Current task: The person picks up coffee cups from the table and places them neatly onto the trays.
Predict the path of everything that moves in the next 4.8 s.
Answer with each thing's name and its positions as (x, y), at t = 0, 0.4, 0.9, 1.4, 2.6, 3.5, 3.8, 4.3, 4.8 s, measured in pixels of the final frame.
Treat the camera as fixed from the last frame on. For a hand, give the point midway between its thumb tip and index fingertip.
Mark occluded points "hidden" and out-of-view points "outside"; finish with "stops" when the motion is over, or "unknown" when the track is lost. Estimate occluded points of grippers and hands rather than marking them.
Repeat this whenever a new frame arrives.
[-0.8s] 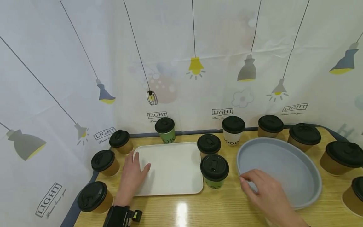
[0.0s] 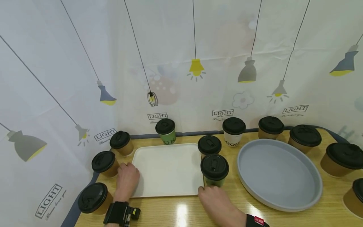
white rectangular tray: (167, 169) (169, 171) (177, 174) (181, 175) stops
green coffee cup with black lid: (214, 171) (216, 171) (226, 171) (227, 168) (230, 169) (227, 167) (218, 168) (206, 178) (203, 179)
brown coffee cup with black lid: (209, 148) (213, 148) (222, 149) (225, 147) stops
left hand: (135, 168) (136, 168) (142, 168) stops
right hand: (205, 192) (208, 195) (214, 199) (217, 198) (229, 164) (226, 161) (217, 162) (206, 173) (204, 173)

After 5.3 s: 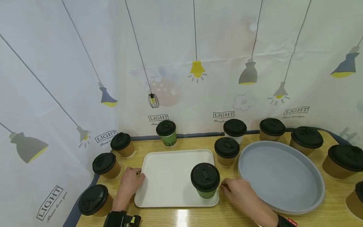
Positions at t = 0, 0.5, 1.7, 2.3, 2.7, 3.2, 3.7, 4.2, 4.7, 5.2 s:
green coffee cup with black lid: (167, 133) (167, 133) (167, 133) (167, 133) (167, 133) (167, 132) (177, 134) (193, 146) (203, 153) (206, 157)
left hand: (145, 169) (146, 170) (162, 135) (165, 131) (168, 131) (169, 131) (179, 132) (197, 143) (205, 151) (210, 154)
right hand: (220, 184) (223, 190) (224, 195) stops

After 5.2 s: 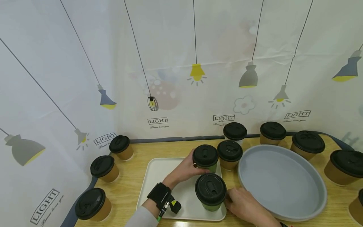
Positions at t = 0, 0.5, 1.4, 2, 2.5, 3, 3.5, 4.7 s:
green coffee cup with black lid: (206, 160) (206, 160) (204, 153) stops
left hand: (209, 158) (208, 158) (147, 174) (140, 157) (107, 159) (70, 176) (69, 196) (97, 198)
right hand: (226, 199) (227, 200) (220, 189) stops

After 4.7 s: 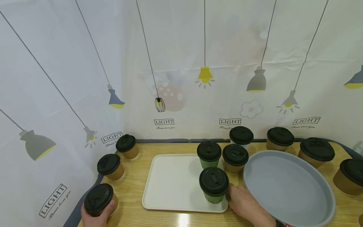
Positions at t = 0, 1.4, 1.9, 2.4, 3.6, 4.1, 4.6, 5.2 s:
brown coffee cup with black lid: (101, 201) (162, 160) (176, 151) (180, 150) (184, 155) stops
left hand: (103, 195) (165, 156) (179, 148) (183, 146) (185, 150) (185, 153) (185, 153) (176, 151)

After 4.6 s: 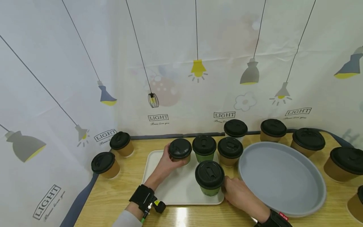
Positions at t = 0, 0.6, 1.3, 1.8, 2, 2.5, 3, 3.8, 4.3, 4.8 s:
left hand: (180, 149) (171, 147) (149, 143) (136, 146) (134, 148) (130, 146) (127, 144) (125, 142) (125, 141) (129, 134)

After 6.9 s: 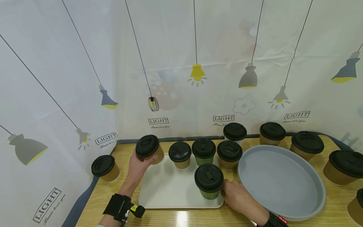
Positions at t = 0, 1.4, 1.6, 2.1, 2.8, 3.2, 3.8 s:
brown coffee cup with black lid: (150, 150) (157, 158) stops
left hand: (154, 147) (160, 154) (161, 154) (160, 155) (148, 152) (139, 151) (125, 156)

